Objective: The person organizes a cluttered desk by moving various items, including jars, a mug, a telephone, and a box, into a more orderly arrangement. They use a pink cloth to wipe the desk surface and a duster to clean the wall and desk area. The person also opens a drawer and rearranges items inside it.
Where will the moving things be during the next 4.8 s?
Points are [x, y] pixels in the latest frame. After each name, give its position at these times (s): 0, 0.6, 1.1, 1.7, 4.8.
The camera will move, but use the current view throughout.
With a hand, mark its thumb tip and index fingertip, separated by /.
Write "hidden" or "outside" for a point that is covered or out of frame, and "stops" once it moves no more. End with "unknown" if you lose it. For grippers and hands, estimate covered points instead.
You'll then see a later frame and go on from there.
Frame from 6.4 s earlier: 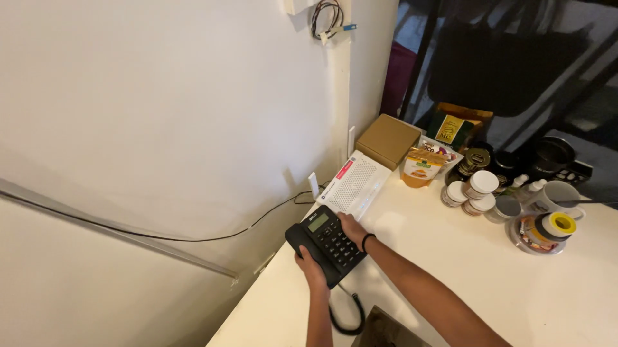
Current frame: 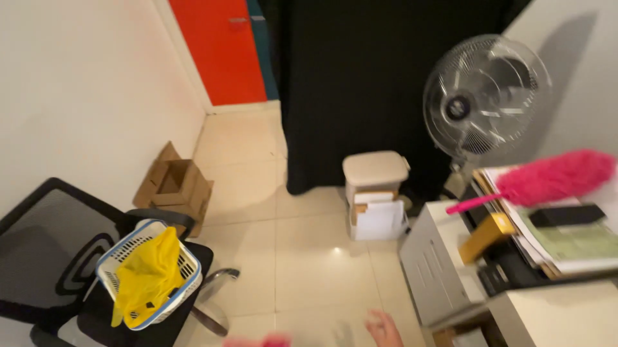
pink cloth: [265, 341] [437, 320] [511, 318] [418, 271] outside
left hand: [248, 333]/[238, 325] [427, 295]/[433, 292] [519, 326]/[507, 302] [429, 262]/[430, 256] outside
right hand: [369, 321]/[370, 312] [451, 333]/[448, 320] [536, 317]/[531, 309] [487, 227]/[507, 217] unknown

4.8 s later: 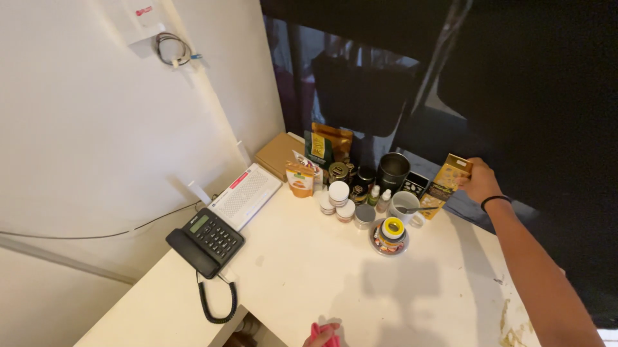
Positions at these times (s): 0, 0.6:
pink cloth: [324, 335] [311, 321]
left hand: [331, 328]/[336, 323] [339, 319]/[312, 276]

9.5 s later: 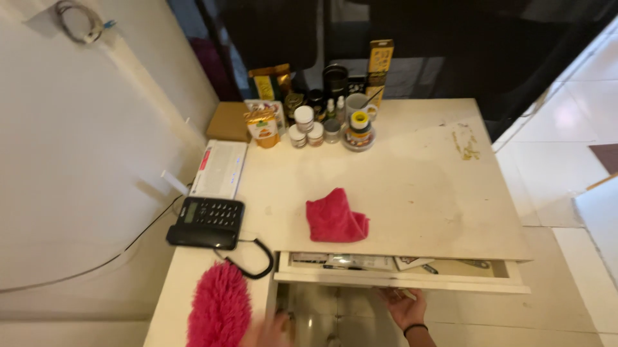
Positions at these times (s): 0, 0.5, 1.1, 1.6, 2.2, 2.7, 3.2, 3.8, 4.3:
white desk drawer: [398, 273] [400, 277] [399, 289] [404, 294] [401, 304] stops
white envelope: hidden hidden [373, 284] [373, 284] [373, 284] [373, 284] [373, 284] [371, 293] [380, 296]
right hand: [412, 286]/[395, 280] [444, 271]/[441, 280] [439, 293]/[433, 297] [442, 308]/[438, 311] [441, 327]/[439, 333] [440, 330]/[437, 338] [443, 338]/outside [422, 345]/outside [392, 298]/[390, 290]

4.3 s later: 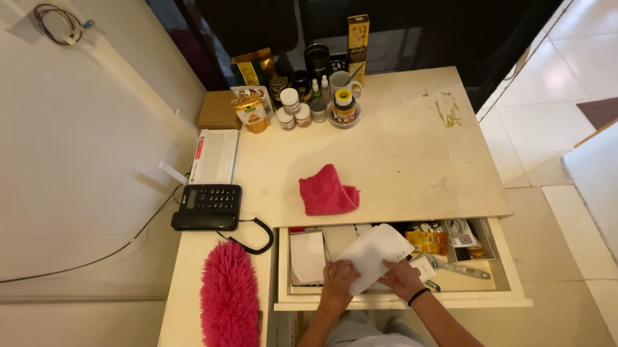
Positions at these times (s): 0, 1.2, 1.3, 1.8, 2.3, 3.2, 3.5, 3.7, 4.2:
white envelope: [373, 256] [312, 254] [312, 254] [314, 252] [314, 247] stops
yellow and black utility knife: hidden [380, 258] [376, 258] [377, 255] [378, 253] [387, 255] [415, 257] [439, 261] [452, 278]
left hand: [353, 285]/[358, 273] [310, 266]/[288, 279] [313, 271]/[285, 278] [306, 280]/[299, 261] [328, 273]/[332, 247] [328, 245]/[299, 229] [334, 260]/[302, 233] stops
right hand: [385, 258]/[384, 252] [403, 269]/[399, 263] [395, 266]/[393, 259] [389, 263]/[388, 249] [389, 260]/[388, 247] [402, 264]/[401, 248] [429, 269]/[431, 253] [456, 273]/[456, 260] [475, 279]/[466, 268]

